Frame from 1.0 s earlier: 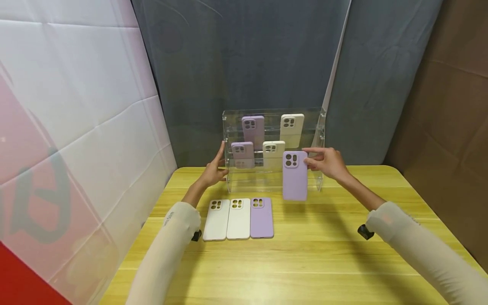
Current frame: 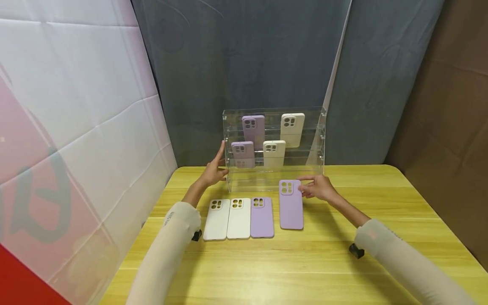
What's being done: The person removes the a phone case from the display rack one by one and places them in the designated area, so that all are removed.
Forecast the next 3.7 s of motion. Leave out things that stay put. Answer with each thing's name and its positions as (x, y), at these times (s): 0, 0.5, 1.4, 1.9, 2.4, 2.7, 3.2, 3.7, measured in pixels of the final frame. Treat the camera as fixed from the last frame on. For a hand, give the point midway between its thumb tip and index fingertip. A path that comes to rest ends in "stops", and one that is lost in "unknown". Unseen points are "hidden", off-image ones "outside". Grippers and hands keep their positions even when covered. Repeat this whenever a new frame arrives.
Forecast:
purple phone case: (291, 204) (286, 212) (285, 216) stops
right hand: (287, 183) (283, 192) (279, 196) (279, 198) (280, 198) (281, 190) (279, 171) (277, 154)

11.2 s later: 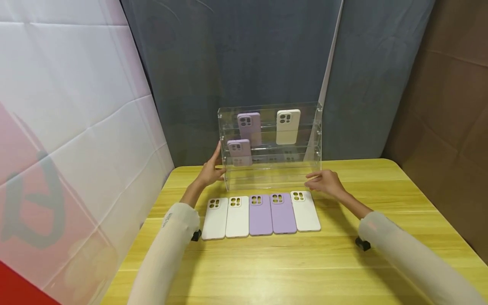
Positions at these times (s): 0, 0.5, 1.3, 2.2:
right hand: (295, 181) (283, 170) (264, 160) (239, 147)

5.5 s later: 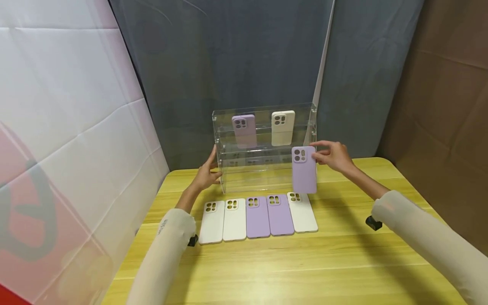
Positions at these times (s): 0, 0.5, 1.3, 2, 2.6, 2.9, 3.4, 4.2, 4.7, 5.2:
purple phone case: (304, 170) (317, 180) (326, 198) (326, 208) stops
right hand: (300, 150) (313, 160) (319, 178) (316, 188) (317, 191) (318, 191) (318, 181) (307, 159) (300, 148) (292, 138)

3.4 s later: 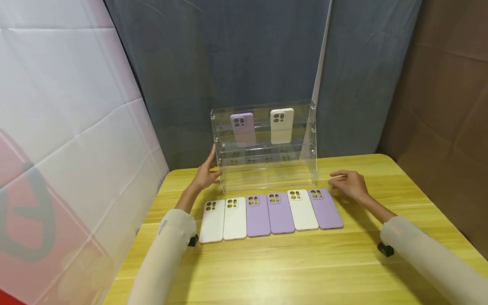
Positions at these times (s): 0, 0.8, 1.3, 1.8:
right hand: (319, 179) (306, 157) (299, 146) (291, 136)

